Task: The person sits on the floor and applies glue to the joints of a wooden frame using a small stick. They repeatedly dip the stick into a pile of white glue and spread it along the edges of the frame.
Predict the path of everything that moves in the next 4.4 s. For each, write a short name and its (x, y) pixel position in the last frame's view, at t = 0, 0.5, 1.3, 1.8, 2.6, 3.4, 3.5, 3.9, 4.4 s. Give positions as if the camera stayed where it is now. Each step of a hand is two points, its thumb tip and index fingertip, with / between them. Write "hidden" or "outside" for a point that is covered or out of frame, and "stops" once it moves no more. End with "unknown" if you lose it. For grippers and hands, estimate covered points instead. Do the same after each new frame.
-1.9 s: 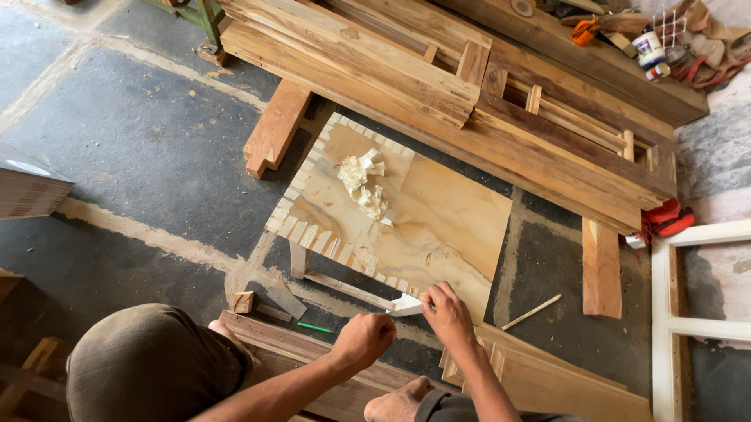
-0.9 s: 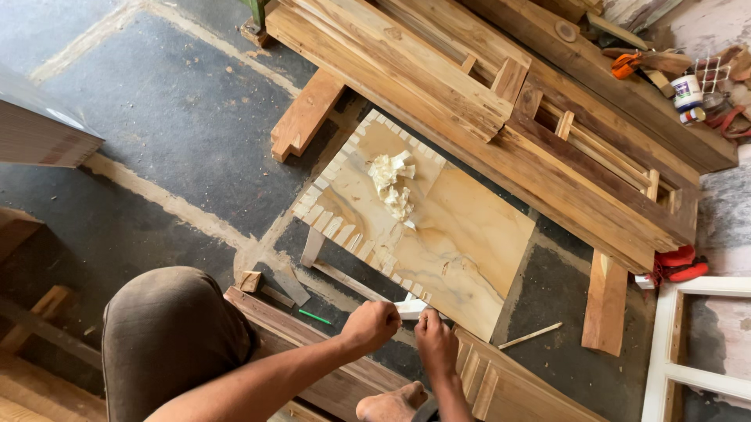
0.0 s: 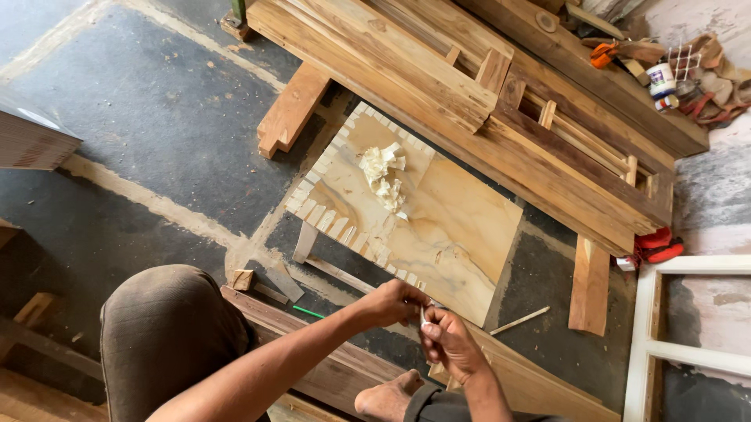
strip of masking tape: (422, 315) (419, 287) hidden hidden hidden hidden hidden hidden hidden
left hand: (416, 308)/(426, 305) (404, 278)/(402, 280) (385, 197)/(369, 181) (366, 241)/(367, 202) (360, 317)/(359, 307) (346, 305)/(341, 302) (343, 302)/(340, 301) (341, 298)/(337, 295) (340, 294)/(334, 291)
right hand: (426, 323)/(429, 327) (434, 291)/(430, 291) (416, 297)/(421, 288) (429, 291)/(438, 278) (436, 286)/(429, 277) (434, 281)/(430, 278) (434, 280)/(430, 275) (427, 279)/(423, 273) (429, 282)/(429, 275)

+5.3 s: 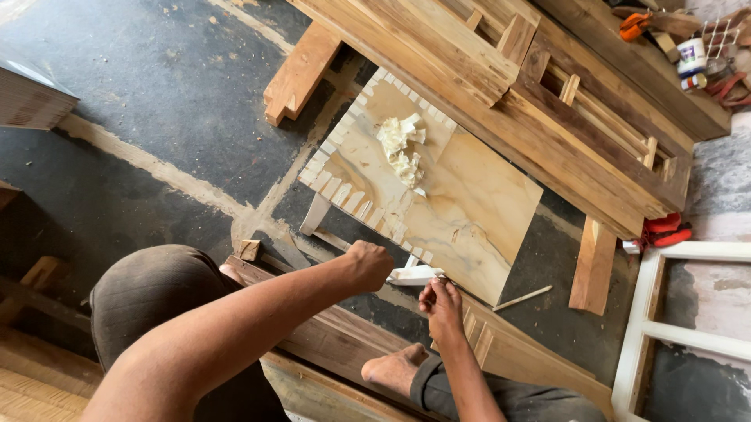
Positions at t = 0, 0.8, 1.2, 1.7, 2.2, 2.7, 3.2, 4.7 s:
strip of masking tape: (440, 277) (429, 275) (396, 279) (433, 174) hidden hidden hidden hidden
left hand: (373, 280)/(370, 276) (370, 281)/(368, 277) (367, 289)/(365, 279) (385, 319)/(386, 308) (379, 323)/(388, 305) (365, 349)/(375, 328) (359, 393)/(368, 372) (358, 381)/(362, 360)
right hand: (436, 277)/(430, 283) (430, 274)/(425, 280) (399, 275)/(397, 279) (437, 177)/(439, 173) (418, 195)/(423, 168) (444, 272)/(448, 256) (425, 266)/(427, 252) (429, 264)/(433, 255)

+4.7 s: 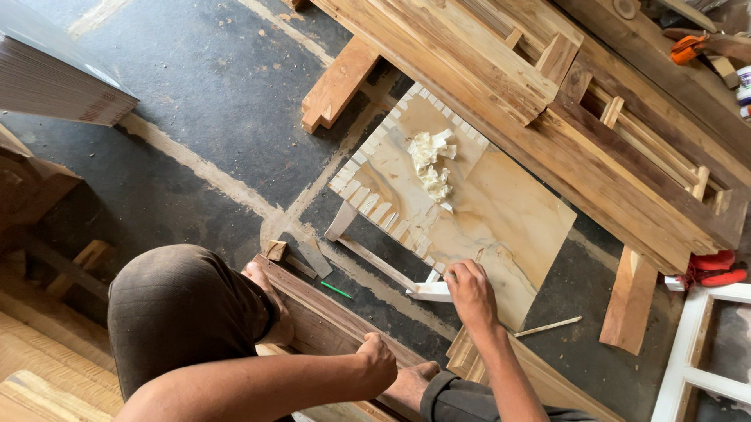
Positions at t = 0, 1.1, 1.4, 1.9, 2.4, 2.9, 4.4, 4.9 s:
strip of masking tape: hidden hidden hidden (424, 291) (406, 303) (442, 204) hidden hidden
left hand: (367, 391)/(372, 370) (362, 388)/(367, 368) (362, 382)/(370, 362) (363, 384)/(371, 363) (364, 380)/(373, 362) (380, 377)/(386, 359) (356, 385)/(368, 362) (356, 385)/(364, 364)
right hand: (447, 279)/(451, 271) (453, 274)/(456, 271) (451, 288)/(453, 286) (423, 300)/(432, 286) (407, 320)/(412, 312) (444, 207)/(450, 213) (440, 271)/(446, 264) (439, 271)/(443, 269)

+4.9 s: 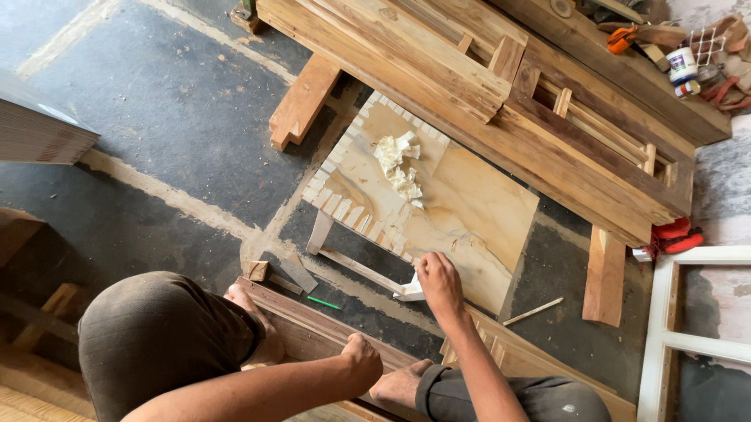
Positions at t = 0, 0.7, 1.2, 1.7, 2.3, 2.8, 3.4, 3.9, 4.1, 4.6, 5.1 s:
strip of masking tape: hidden hidden hidden hidden (406, 273) (404, 289) (397, 292) (416, 202) (422, 202) (419, 192) hidden
left hand: (351, 389)/(357, 368) (349, 385)/(354, 367) (350, 387)/(350, 371) (351, 384)/(350, 370) (356, 379)/(356, 367) (357, 376)/(357, 364) (358, 369)/(357, 360) (364, 366)/(366, 355) (372, 358)/(374, 346) stops
right hand: (419, 265)/(423, 263) (419, 268)/(424, 263) (425, 267)/(430, 268) (426, 266)/(430, 264) (407, 287)/(412, 277) (402, 293)/(410, 273) (389, 310)/(395, 300) (421, 197)/(422, 199) (423, 195)/(427, 197) (409, 195)/(434, 186) (413, 210)/(434, 195)

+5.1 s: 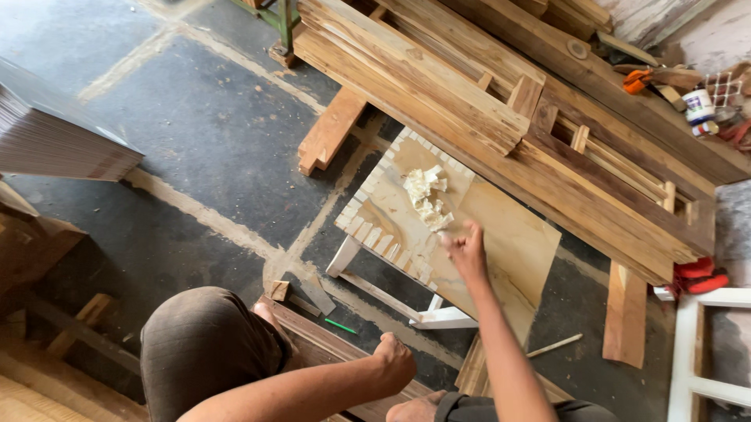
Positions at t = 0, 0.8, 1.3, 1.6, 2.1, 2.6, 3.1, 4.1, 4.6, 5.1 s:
strip of masking tape: hidden hidden hidden hidden hidden (428, 293) (397, 322) (409, 295) (443, 217) hidden
left hand: (389, 383)/(392, 369) (382, 398)/(389, 382) (382, 395)/(387, 379) (385, 394)/(391, 380) (388, 391)/(391, 378) (393, 390)/(398, 379) (405, 374)/(430, 354) (416, 386)/(420, 371) (426, 388)/(424, 375) (401, 394)/(405, 375)
right hand: (440, 240)/(461, 226) (436, 287)/(437, 279) (434, 292)/(434, 279) (434, 289)/(435, 286) (438, 289)/(440, 287) (424, 311)/(429, 304) (406, 320)/(409, 316) (412, 295)/(410, 298) (448, 217)/(451, 214) (426, 288)/(433, 258)

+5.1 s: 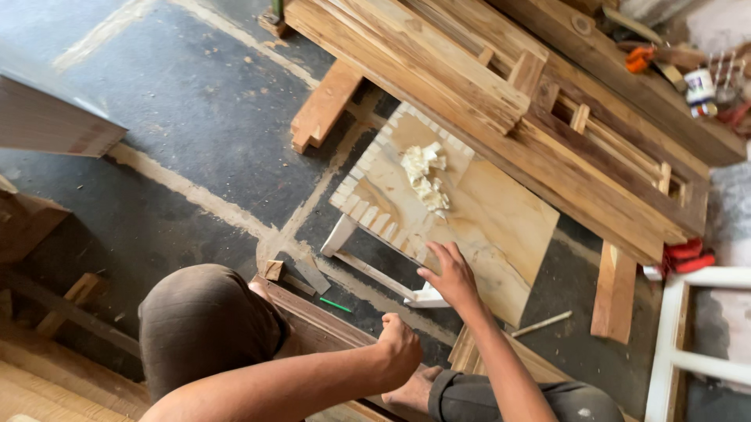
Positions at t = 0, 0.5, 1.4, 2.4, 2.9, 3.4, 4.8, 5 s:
strip of masking tape: hidden hidden (420, 249) (446, 324) (455, 302) (465, 296) (437, 244) (431, 224)
left hand: (396, 380)/(400, 361) (396, 398)/(429, 373) (400, 383)/(407, 363) (402, 246)/(403, 239) (398, 245)/(396, 243) (399, 244)/(401, 237) (328, 297)/(331, 278) (359, 300)/(349, 295)
right hand: (421, 275)/(428, 244) (418, 270)/(420, 249) (424, 248)/(423, 242) (449, 332)/(453, 328) (457, 309)/(463, 305) (457, 311)/(468, 299) (431, 247)/(444, 246) (430, 231)/(436, 232)

